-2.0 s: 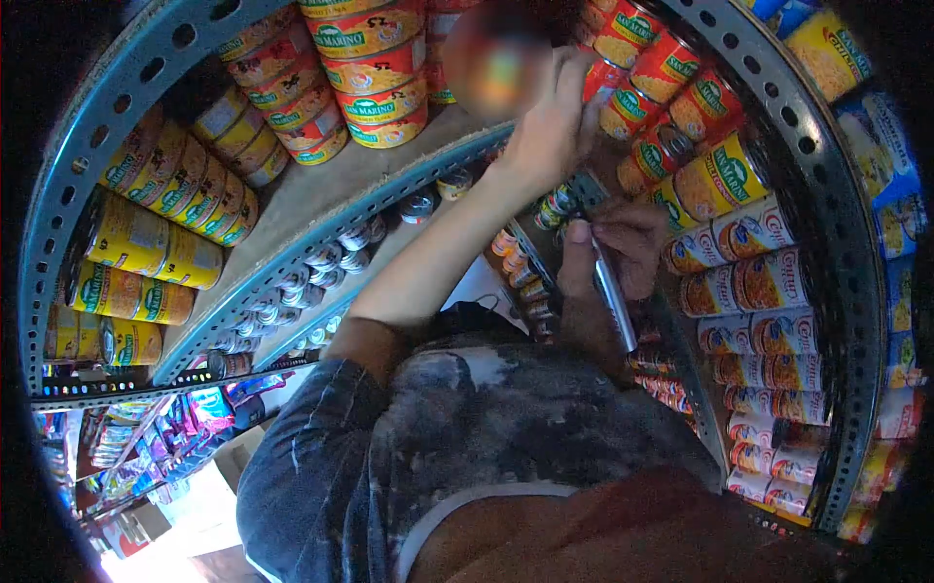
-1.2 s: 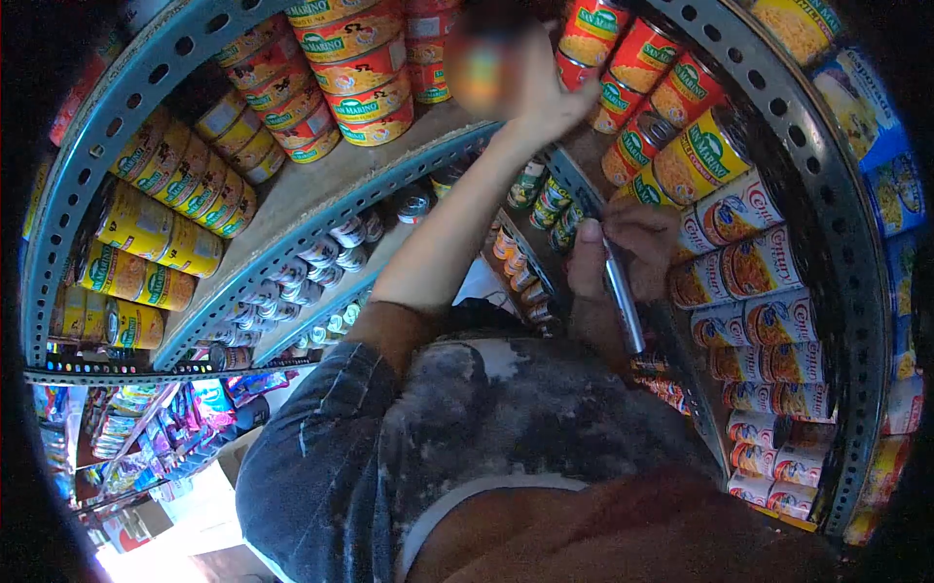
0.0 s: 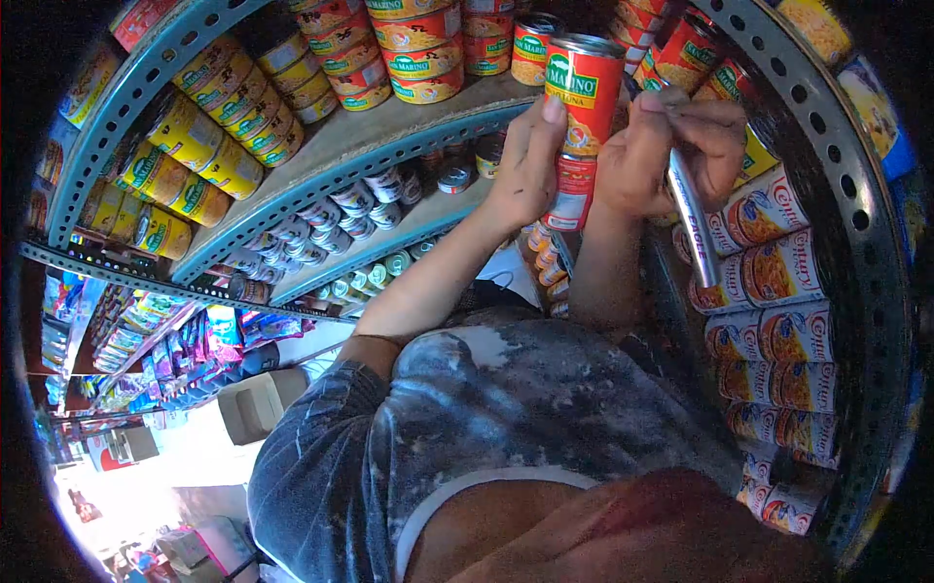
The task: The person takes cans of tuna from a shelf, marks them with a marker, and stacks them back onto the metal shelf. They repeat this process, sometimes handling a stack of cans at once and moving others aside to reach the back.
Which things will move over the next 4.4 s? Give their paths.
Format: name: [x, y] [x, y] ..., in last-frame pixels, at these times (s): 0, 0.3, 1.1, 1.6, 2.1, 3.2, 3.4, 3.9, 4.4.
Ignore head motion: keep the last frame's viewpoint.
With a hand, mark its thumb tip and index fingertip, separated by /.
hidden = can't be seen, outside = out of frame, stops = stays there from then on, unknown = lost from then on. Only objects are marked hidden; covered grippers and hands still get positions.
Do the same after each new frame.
silver marker pen: [689, 211] [686, 210] [686, 223] [694, 222] [692, 234] [654, 245] [634, 236] [573, 182] [549, 175]
tall red San Marino tuna can: [581, 93] [583, 98] [576, 113] [572, 112] [572, 108] [506, 55] [462, 47] [427, 43] [407, 57]
tall red San Marino tuna can: [571, 192] [572, 198] [572, 215] [570, 219] [570, 211] [531, 161] [508, 149] [508, 123] [457, 122]
left hand: [552, 99]/[589, 109] [552, 108]/[589, 112] [548, 122]/[585, 122] [543, 122]/[584, 117] [538, 114]/[584, 119] [429, 64]/[551, 72] [403, 68]/[521, 60] [404, 61]/[475, 53] [380, 57]/[430, 41]
right hand: [651, 92]/[677, 118] [638, 91]/[658, 122] [630, 103]/[650, 132] [642, 100]/[664, 129] [633, 116]/[658, 144] [650, 206]/[668, 193] [617, 225]/[643, 185] [564, 145]/[587, 105] [568, 120]/[569, 91]

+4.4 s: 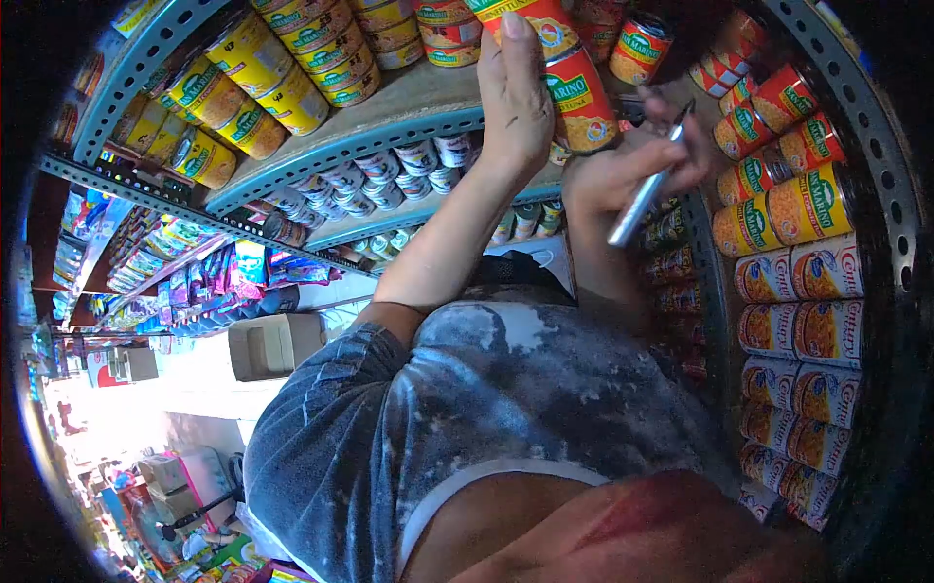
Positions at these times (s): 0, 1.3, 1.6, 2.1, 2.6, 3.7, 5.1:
silver marker pen: [649, 182] [655, 174] [664, 180] [663, 181] [652, 178] [756, 102] [665, 26]
tall red San Marino tuna can: [528, 22] [544, 25] [548, 28] [544, 25] [527, 17] [731, 47] outside
tall red San Marino tuna can: [578, 105] [556, 121] [561, 124] [560, 126] [547, 115] [524, 71] [544, 96]
tall red San Marino tuna can: [639, 50] [639, 50] [639, 50] [639, 50] [639, 50] [639, 50] [682, 29]
left hand: [505, 14]/[551, 13] [478, 14]/[520, 1] [481, 16]/[529, 8] [472, 19]/[531, 11] [459, 10]/[536, 8] [576, 123]/[496, 13] [485, 83]/[510, 40]
right hand: [683, 135]/[684, 105] [590, 95]/[619, 102] [596, 98]/[629, 108] [603, 94]/[635, 108] [609, 113]/[641, 116] [705, 41]/[785, 82] [657, 47]/[681, 41]

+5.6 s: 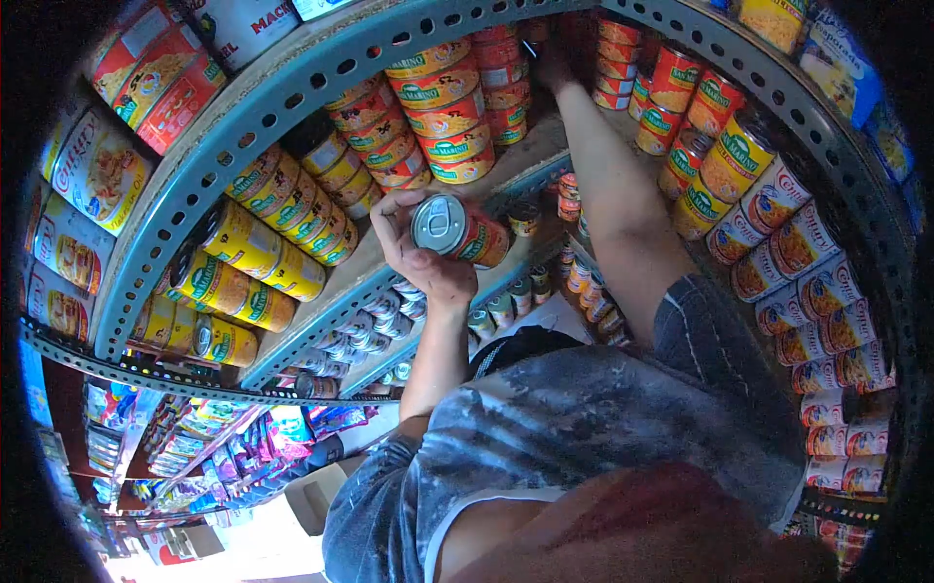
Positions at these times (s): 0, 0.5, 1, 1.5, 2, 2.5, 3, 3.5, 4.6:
silver marker pen: [530, 48] [531, 47] [556, 59] [547, 102] [599, 75] [579, 50] hidden hidden hidden
tall red San Marino tuna can: [567, 37] [566, 40] [566, 42] [545, 60] stops
tall red San Marino tuna can: [458, 230] [467, 242] [491, 234] [491, 231] [502, 242] [505, 242] [471, 242] [448, 252] [441, 260]
tall red San Marino tuna can: [565, 70] [562, 72] [559, 74] [547, 117] stops
stack of five short red tuna cans: [617, 66] [617, 66] [617, 66] [617, 66] [617, 49] [597, 38] hidden hidden hidden
left hand: [409, 256]/[418, 195] [427, 263]/[423, 208] [459, 247]/[455, 195] [460, 234]/[456, 191] [477, 238]/[476, 200] [487, 233]/[487, 198] [431, 230]/[440, 202] [410, 241]/[417, 217] [394, 250]/[405, 229]
right hand: [525, 50]/[539, 32] [526, 58]/[537, 41] [559, 83]/[576, 65] [537, 124]/[566, 98] [585, 85]/[622, 69] [572, 76]/[585, 72] [565, 32]/[585, 24] [569, 28]/[591, 21] [579, 36]/[605, 30]

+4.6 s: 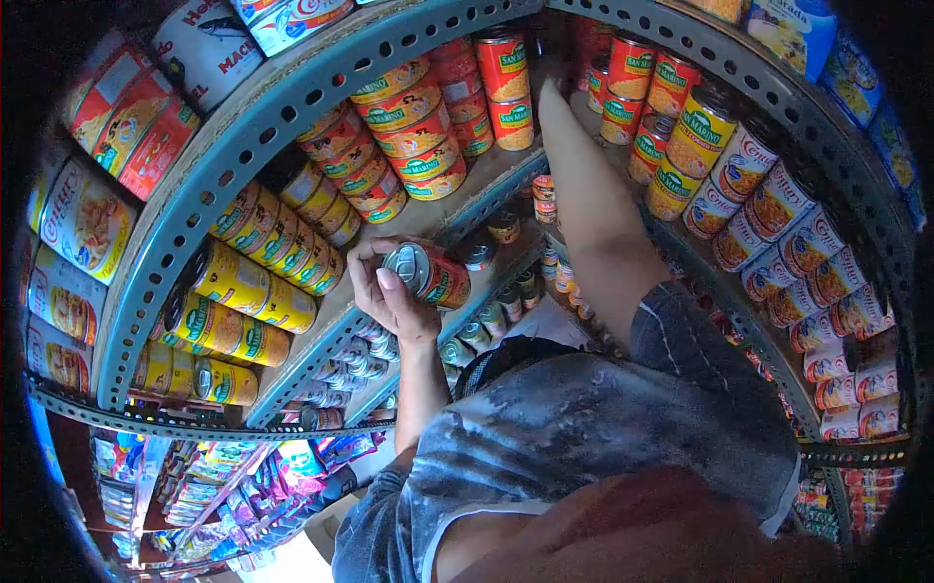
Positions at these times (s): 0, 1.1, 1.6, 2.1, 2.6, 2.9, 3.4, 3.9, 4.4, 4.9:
silver marker pen: hidden hidden [559, 64] [576, 97] [586, 137] [549, 149] [552, 188] [688, 199] [634, 187] [629, 215]
tall red San Marino tuna can: [426, 275] [374, 207] [379, 216] stops
stack of five short red tuna cans: hidden hidden [572, 50] [572, 83] [566, 114] [528, 119] [506, 156] [521, 195] [511, 210] [512, 212]
left hand: [380, 269]/[388, 249] [398, 181]/[345, 195] [491, 198]/[460, 190] [528, 122]/[516, 107] [556, 125]/[526, 49] [516, 139]/[472, 61] [523, 174]/[447, 100] [469, 183]/[502, 150] [444, 199]/[496, 165] [447, 200]/[508, 165]
right hand: [533, 40]/[558, 30] [534, 44]/[562, 34] [547, 83]/[582, 69] [556, 109]/[598, 85] [557, 153]/[571, 111] [527, 172]/[551, 120] [524, 207]/[531, 146] [707, 181]/[663, 143] [559, 132]/[597, 127] [545, 153]/[569, 164]

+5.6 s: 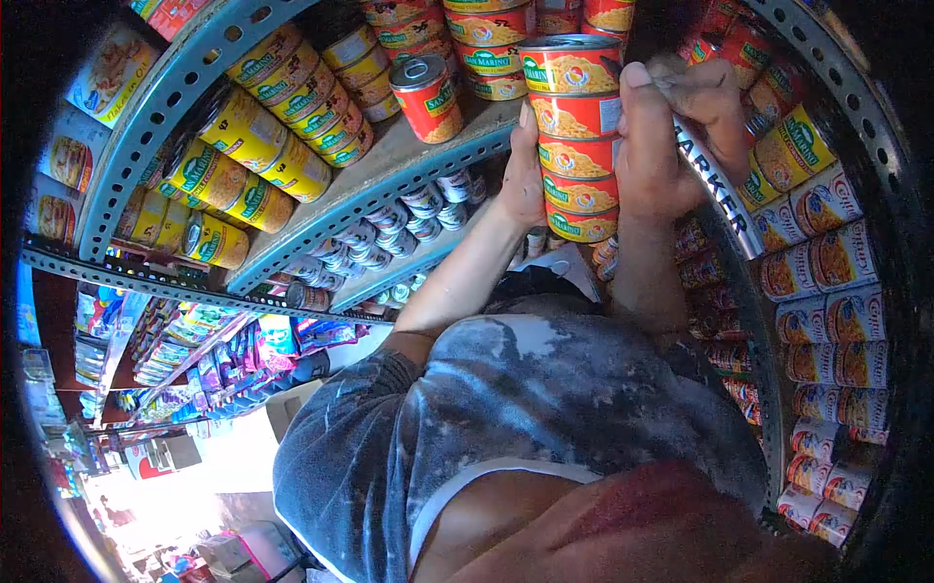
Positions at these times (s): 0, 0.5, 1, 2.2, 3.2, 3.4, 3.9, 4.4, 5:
silver marker pen: [711, 182] [704, 189] [694, 195] [679, 175] [670, 244] [673, 265] [651, 241] [653, 247] [650, 251]
stack of five short red tuna cans: [576, 143] [572, 151] [563, 153] [559, 146] [562, 158] [564, 155] [554, 153] [552, 158] [546, 161]
left hand: [509, 102]/[578, 88] [503, 110]/[571, 97] [490, 114]/[572, 101] [486, 111]/[558, 95] [485, 117]/[575, 107] [485, 118]/[566, 100] [470, 116]/[550, 92] [468, 122]/[550, 95] [460, 129]/[542, 98]
right hand: [630, 73]/[658, 105] [625, 78]/[653, 109] [610, 80]/[641, 107] [601, 69]/[623, 91] [603, 144]/[631, 160] [604, 151]/[632, 166] [572, 133]/[606, 156] [577, 138]/[604, 162] [569, 142]/[598, 161]

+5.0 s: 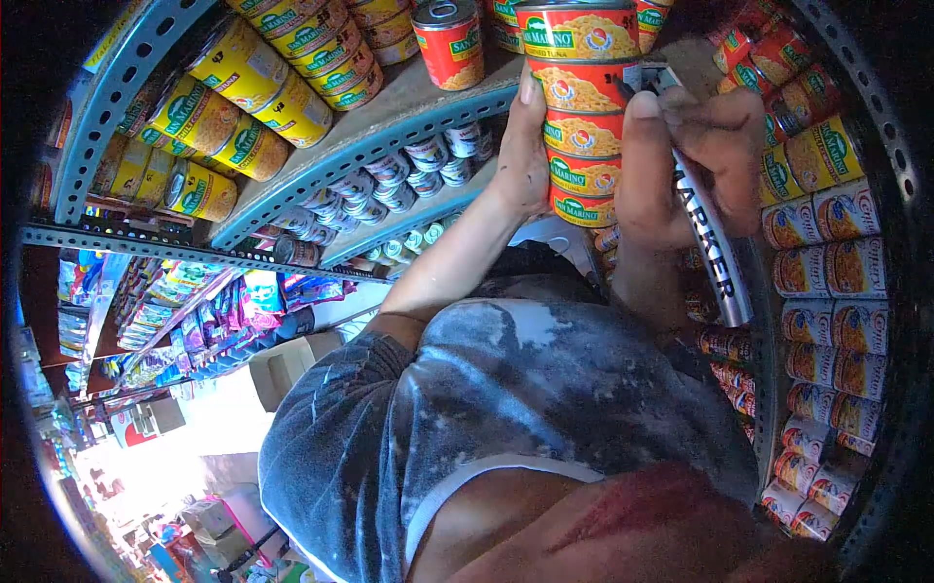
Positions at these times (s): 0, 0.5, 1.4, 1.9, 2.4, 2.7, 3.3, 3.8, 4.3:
silver marker pen: [705, 230] [710, 244] [684, 269] [689, 259] [702, 277] [674, 273] [676, 283] [682, 275] [692, 283]
stack of five short red tuna cans: [584, 120] [585, 119] [576, 120] [575, 114] [568, 97] [564, 91] [563, 97] [556, 92] [536, 79]
left hand: [495, 73]/[582, 55] [516, 70]/[574, 54] [476, 72]/[570, 50] [466, 69]/[565, 50] [470, 58]/[563, 44] [467, 54]/[555, 34] [462, 65]/[563, 45] [446, 64]/[569, 45] [425, 49]/[550, 26]
right hand: [630, 101]/[662, 127] [649, 114]/[680, 145] [610, 148]/[648, 173] [618, 136]/[654, 165] [645, 163]/[666, 179] [607, 161]/[641, 175] [604, 172]/[645, 193] [607, 156]/[641, 181] [635, 181]/[658, 199]

